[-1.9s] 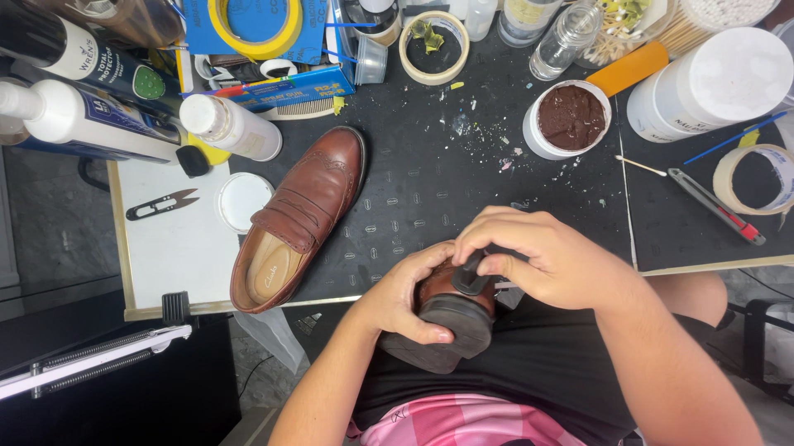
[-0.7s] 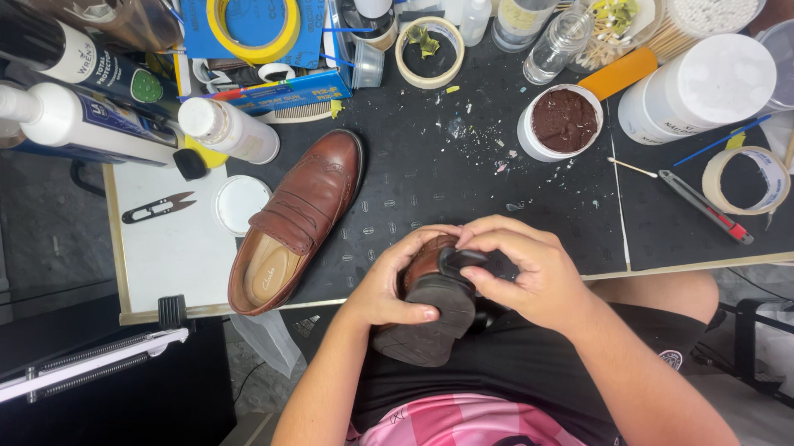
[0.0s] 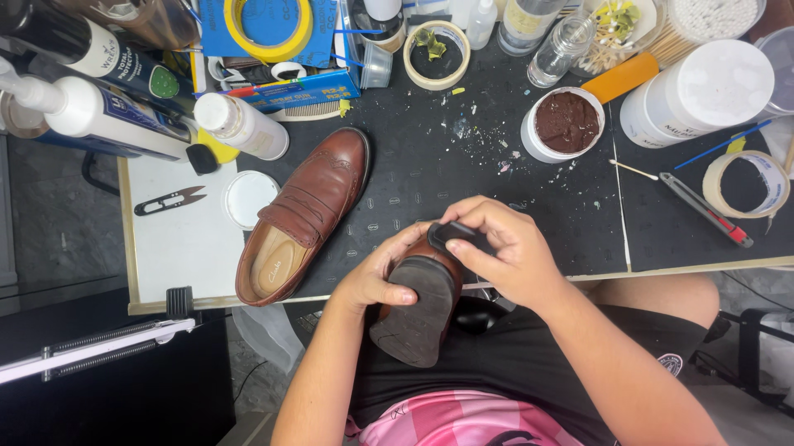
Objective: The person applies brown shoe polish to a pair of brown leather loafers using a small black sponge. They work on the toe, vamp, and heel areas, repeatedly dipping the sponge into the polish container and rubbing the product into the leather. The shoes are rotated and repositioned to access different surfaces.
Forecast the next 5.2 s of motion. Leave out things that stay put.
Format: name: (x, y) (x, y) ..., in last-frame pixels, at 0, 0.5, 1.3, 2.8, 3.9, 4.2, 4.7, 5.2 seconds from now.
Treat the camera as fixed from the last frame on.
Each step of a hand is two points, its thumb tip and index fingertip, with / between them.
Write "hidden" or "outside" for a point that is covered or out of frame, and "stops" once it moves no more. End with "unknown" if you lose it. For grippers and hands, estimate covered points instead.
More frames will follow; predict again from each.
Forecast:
brown leather loafer: (419, 304) (417, 288) (430, 301) (438, 291) (433, 301) (436, 303) (431, 307) (435, 312)
small black sponge applicator: (454, 238) (443, 234) (451, 233) (495, 252) (484, 268) (479, 274) (488, 268) (486, 282)
left hand: (412, 304)/(449, 225) (447, 296)/(390, 246) (429, 287)/(411, 221) (413, 263)/(421, 209) (407, 279)/(429, 230) (411, 280)/(438, 235) (397, 273)/(435, 239) (396, 255)/(465, 244)
right hand: (455, 246)/(456, 235) (444, 246)/(443, 231) (454, 242)/(454, 223) (499, 270)/(506, 248) (494, 270)/(485, 260) (496, 267)/(480, 266) (498, 264)/(492, 255) (503, 273)/(484, 269)

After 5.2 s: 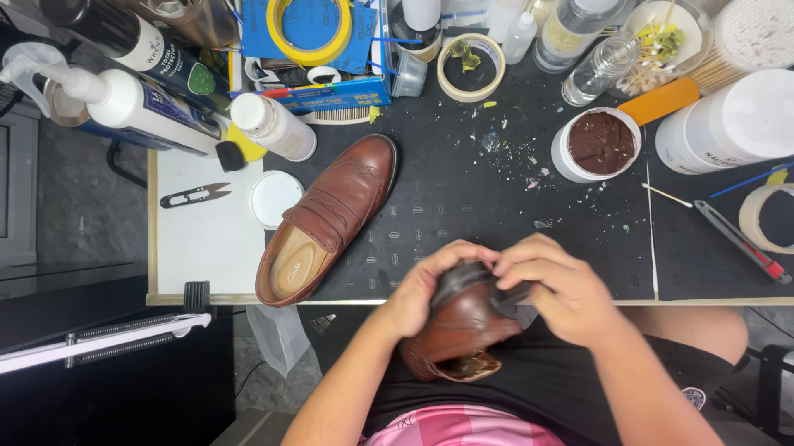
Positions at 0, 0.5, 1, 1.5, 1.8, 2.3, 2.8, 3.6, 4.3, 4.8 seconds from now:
brown leather loafer: (457, 322) (484, 312) (471, 235) (517, 227) (514, 232) (511, 257) (518, 263) (444, 290) (444, 290) (440, 280)
brown leather loafer: (328, 218) (328, 218) (328, 218) (328, 218) (328, 218) (328, 218) (328, 218) (328, 218) (472, 167) (473, 163)
small black sponge applicator: (509, 295) (539, 268) (609, 239) (680, 229) (694, 211) (705, 212) (703, 226) (574, 217) (621, 260) hidden
left hand: (422, 263)/(490, 256) (464, 251)/(489, 236) (372, 159)/(409, 145) (383, 206)/(415, 180) (378, 217)/(409, 190) (385, 215)/(390, 208) (352, 212)/(393, 211) (324, 236)/(309, 244) (464, 168)/(450, 160) (372, 326)/(339, 291)
right hand: (527, 287)/(508, 282) (550, 266)/(543, 257) (624, 244)/(608, 237) (692, 246)/(655, 234) (709, 226)/(656, 237) (723, 230)/(683, 222) (716, 243)/(680, 231) (583, 223)/(574, 212) (630, 247)/(630, 262) (574, 222)/(577, 181)

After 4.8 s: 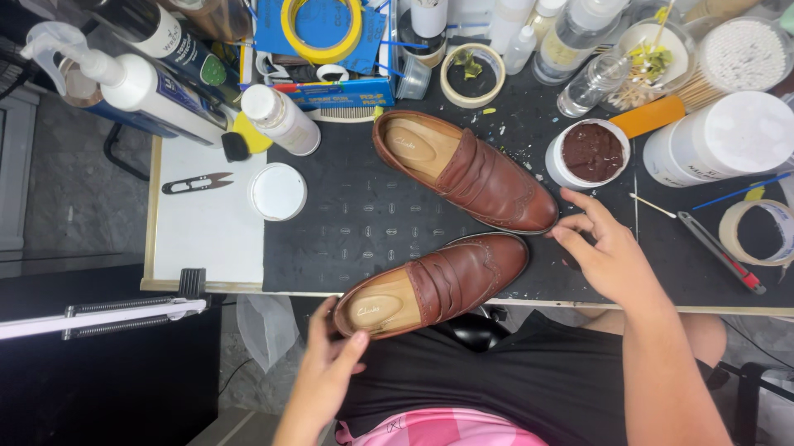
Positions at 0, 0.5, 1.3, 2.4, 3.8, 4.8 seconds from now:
brown leather loafer: (432, 285) (388, 229) (386, 213) (389, 213) (384, 235) (404, 267)
brown leather loafer: (465, 173) (465, 183) (452, 194) (456, 183) stops
small black sponge applicator: hidden hidden hidden (621, 253) (606, 141) (456, 230)
left hand: (364, 326)/(332, 294) (328, 182)/(310, 148) (338, 154)/(324, 133) (336, 179)/(349, 174) (354, 262)/(357, 227) (389, 252)/(395, 241)
right hand: (559, 231)/(563, 194) (532, 249)/(541, 221) (496, 263)/(513, 220) (594, 240)/(622, 236) (607, 151)/(626, 129) (474, 233)/(475, 207)

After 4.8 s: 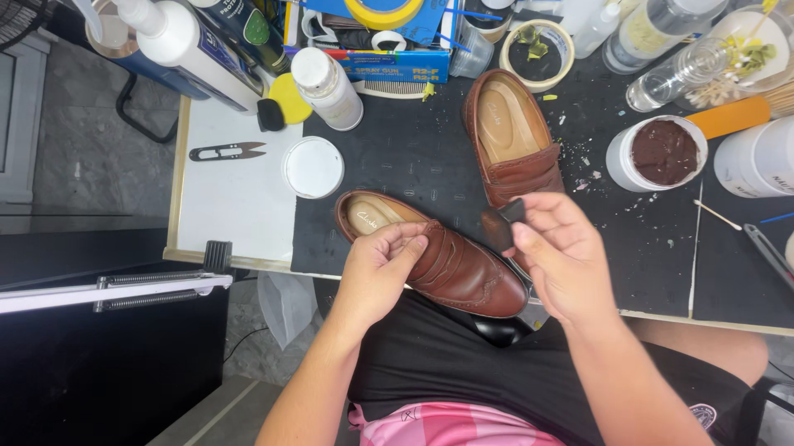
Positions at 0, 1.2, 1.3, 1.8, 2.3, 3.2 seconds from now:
brown leather loafer: (437, 258) (424, 253) (424, 253) (421, 254) (417, 253) (417, 250)
small black sponge applicator: (501, 224) (451, 227) (444, 230) (439, 235) (437, 238) (418, 249)
left hand: (422, 240)/(428, 228) (415, 249)/(428, 227) (414, 248)/(428, 229) (411, 250)/(430, 227) (408, 248)/(424, 225) (348, 199)/(425, 205)
right hand: (522, 229)/(525, 201) (458, 239)/(465, 220) (455, 235)/(461, 216) (452, 241)/(458, 223) (452, 242)/(462, 226) (449, 253)/(430, 244)

